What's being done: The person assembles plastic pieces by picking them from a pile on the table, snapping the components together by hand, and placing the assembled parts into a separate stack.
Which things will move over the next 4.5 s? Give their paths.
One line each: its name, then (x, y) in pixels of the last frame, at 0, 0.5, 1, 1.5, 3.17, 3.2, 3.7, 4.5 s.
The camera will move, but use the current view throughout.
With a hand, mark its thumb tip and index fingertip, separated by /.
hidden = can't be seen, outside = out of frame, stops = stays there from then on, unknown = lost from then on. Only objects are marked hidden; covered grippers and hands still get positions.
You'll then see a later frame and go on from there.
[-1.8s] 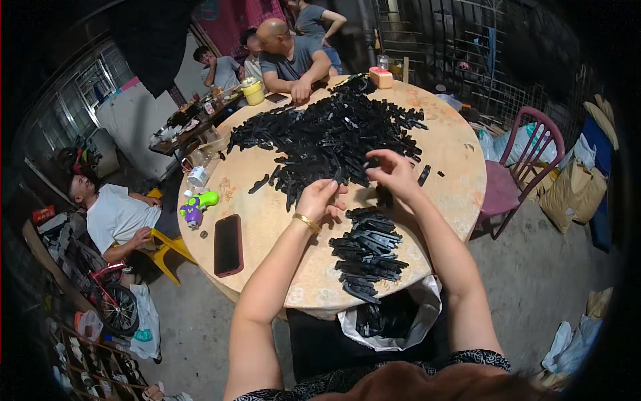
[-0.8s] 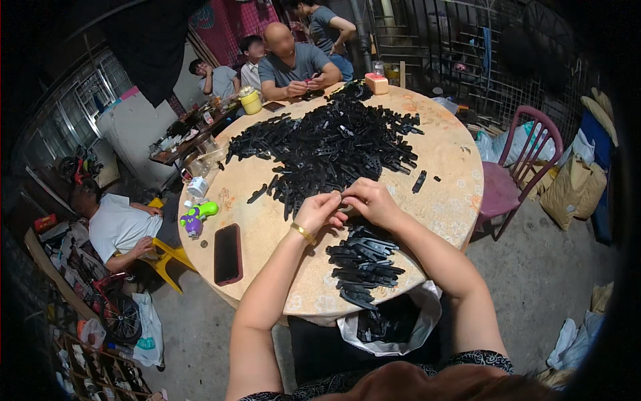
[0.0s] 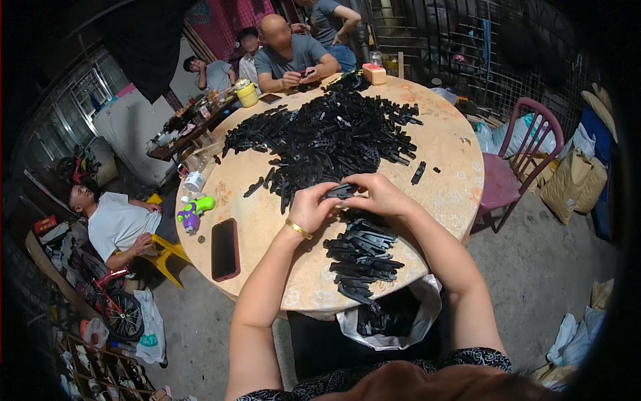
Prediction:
black plastic strip: (340, 191) (342, 192) (347, 192) (356, 210) hidden hidden hidden hidden
black plastic strip: (344, 189) (344, 191) (350, 192) (358, 210) hidden hidden hidden hidden
black plastic strip: (418, 172) (418, 172) (416, 166) (416, 161) (338, 191) (339, 192) (343, 190) (344, 191)
left hand: (337, 200)/(339, 188) (335, 198)/(338, 183) (347, 200)/(348, 187) (363, 215)/(365, 205) (330, 192)/(338, 183) (330, 191)/(338, 182) (340, 195)/(340, 178) (340, 195)/(339, 180)
right hand: (347, 202)/(348, 183) (349, 198)/(351, 187) (383, 157)/(391, 147) (418, 163)/(421, 151) (349, 190)/(344, 186) (349, 190)/(343, 187) (349, 197)/(347, 181) (349, 198)/(349, 183)

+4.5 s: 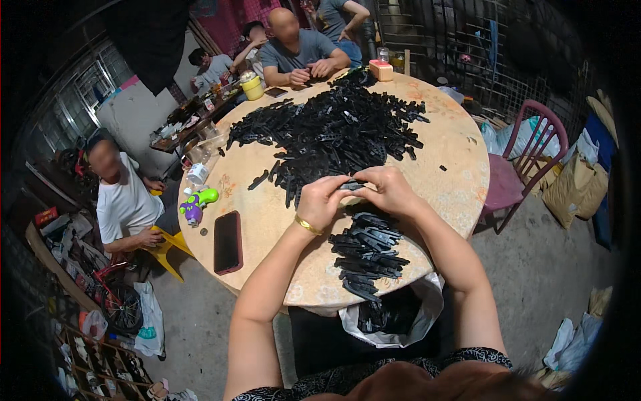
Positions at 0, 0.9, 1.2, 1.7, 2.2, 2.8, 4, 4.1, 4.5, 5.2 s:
black plastic strip: (352, 185) (358, 200) (356, 203) hidden hidden hidden hidden hidden hidden hidden
black plastic strip: hidden hidden hidden (342, 184) (341, 185) (346, 187) (351, 186) (352, 186) (350, 182) (360, 200)
left hand: (347, 190)/(346, 175) (352, 201)/(351, 196) (350, 203)/(348, 198) (347, 190)/(345, 177) (343, 189)/(344, 179) (350, 191)/(352, 179) (345, 192)/(345, 176) (345, 191)/(345, 176) (348, 191)/(347, 177) (359, 207)/(357, 197)
right hand: (356, 193)/(357, 178) (374, 166)/(376, 157) (385, 155)/(387, 151) (372, 159)/(373, 158) (406, 156)/(411, 156) (354, 183)/(353, 179) (355, 193)/(355, 180) (356, 194)/(355, 182) (360, 184)/(358, 173) (383, 181)/(386, 172)

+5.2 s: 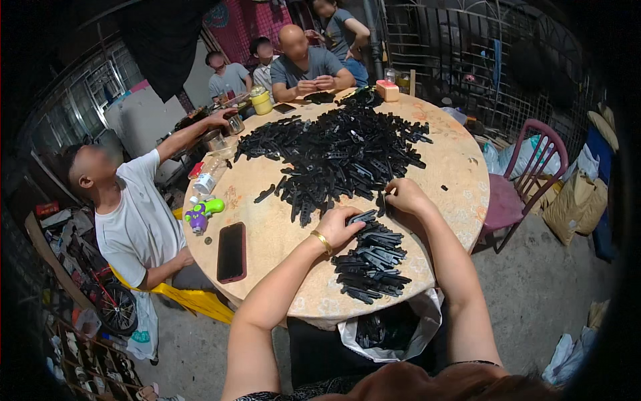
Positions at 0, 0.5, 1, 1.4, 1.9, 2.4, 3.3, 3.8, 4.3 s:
black plastic strip: hidden (387, 189) (358, 196) (332, 197) (331, 192) (329, 199) (354, 203) stops
left hand: (362, 224)/(360, 214) (366, 228)/(365, 220) (357, 208)/(358, 205) (336, 198)/(337, 192) (334, 192)/(333, 183) (329, 193)/(332, 185) (349, 206)/(352, 193) stops
right hand: (386, 199)/(388, 191) (386, 197)/(385, 182) (361, 207)/(357, 185) (370, 188)/(370, 177) (397, 182)/(402, 179) (384, 181)/(381, 170) (359, 207)/(353, 195) (357, 215)/(355, 197) (361, 209)/(360, 195)

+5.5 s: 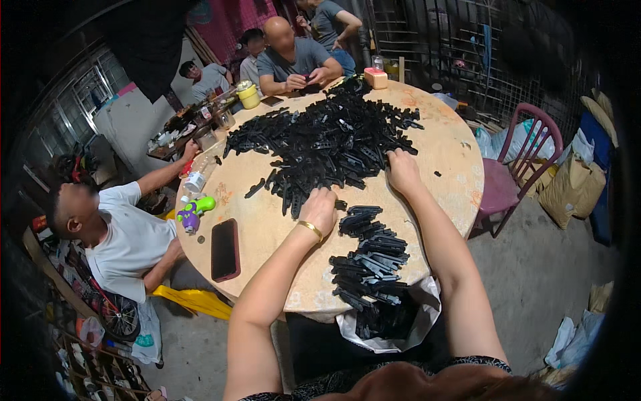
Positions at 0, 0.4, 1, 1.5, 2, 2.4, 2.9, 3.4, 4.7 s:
black plastic strip: (340, 205) (330, 193) (341, 187) (343, 190) (347, 194) (345, 190) (345, 193) (369, 208) hidden
black plastic strip: hidden (393, 162) (395, 164) (395, 164) (395, 164) (395, 164) (395, 164) (392, 168) (343, 189)
left hand: (333, 207)/(333, 197) (326, 188)/(324, 182) (327, 182)/(333, 182) (343, 192)/(341, 184) (342, 202)/(341, 187) (342, 197)/(340, 185) (341, 199)/(341, 186) (357, 214)/(361, 211) (341, 195)/(337, 181)
right hand: (390, 165)/(388, 151) (394, 162)/(394, 153) (351, 193)/(346, 178) (348, 200)/(345, 189) (353, 205)/(352, 189) (351, 198)/(353, 184) (353, 199)/(350, 187) (396, 171)/(394, 164) (351, 194)/(341, 179)

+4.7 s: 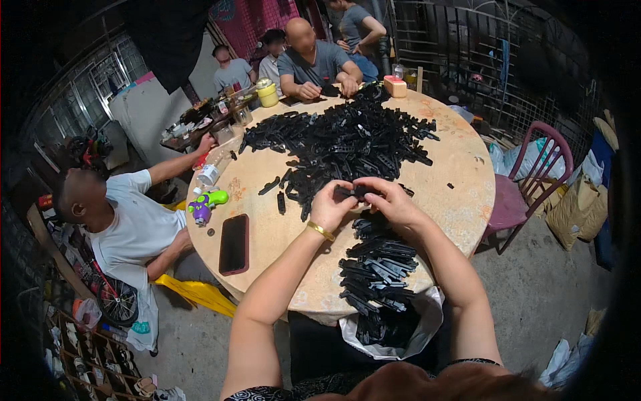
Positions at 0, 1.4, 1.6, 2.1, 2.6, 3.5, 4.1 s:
black plastic strip: (358, 192) (362, 197) (362, 196) (358, 196) (380, 213) hidden hidden
black plastic strip: hidden hidden hidden hidden hidden (342, 189) (354, 200)
left hand: (355, 199)/(352, 184) (356, 201)/(356, 187) (355, 201)/(357, 187) (358, 202)/(359, 189) (375, 232)/(381, 219) (341, 198)/(333, 194) (350, 188)/(357, 194)
right hand: (365, 198)/(355, 183) (367, 206)/(365, 192) (367, 205)/(367, 190) (368, 202)/(368, 188) (404, 182)/(404, 176) (380, 185)/(374, 181) (368, 202)/(359, 193)

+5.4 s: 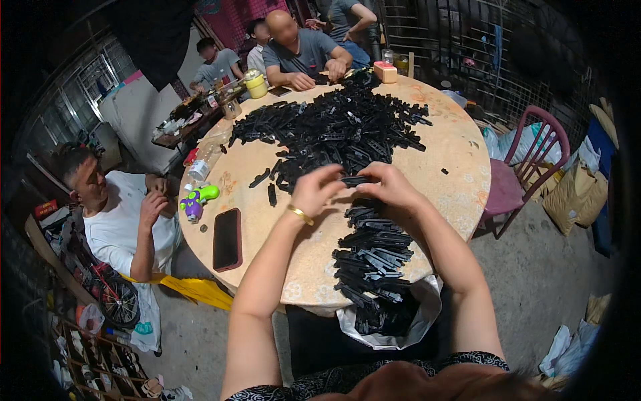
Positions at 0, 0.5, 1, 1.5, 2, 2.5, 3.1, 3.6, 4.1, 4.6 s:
black plastic strip: (355, 180) (362, 205) hidden hidden hidden hidden hidden hidden hidden hidden
black plastic strip: hidden hidden (340, 183) (326, 178) (337, 185) (343, 178) (343, 183) (352, 176) (350, 182) (348, 184)
black plastic strip: hidden hidden hidden (367, 181) (368, 171) (352, 180) (348, 184) (355, 176) (353, 183) (351, 185)
left hand: (340, 185)/(338, 170) (322, 196)/(304, 181) (345, 194)/(337, 177) (334, 183)/(327, 170) (337, 179)/(340, 177) (348, 190)/(349, 170) (345, 190)/(345, 175) (342, 183)/(344, 167) (347, 191)/(345, 176) (349, 190)/(349, 176)
right hand: (361, 188)/(359, 176) (364, 198)/(367, 196) (356, 197)/(351, 183) (365, 191)/(369, 174) (371, 175)/(369, 164) (355, 186)/(351, 174) (355, 187)/(354, 178) (354, 187)/(355, 163) (358, 192)/(361, 176) (360, 190)/(360, 178)

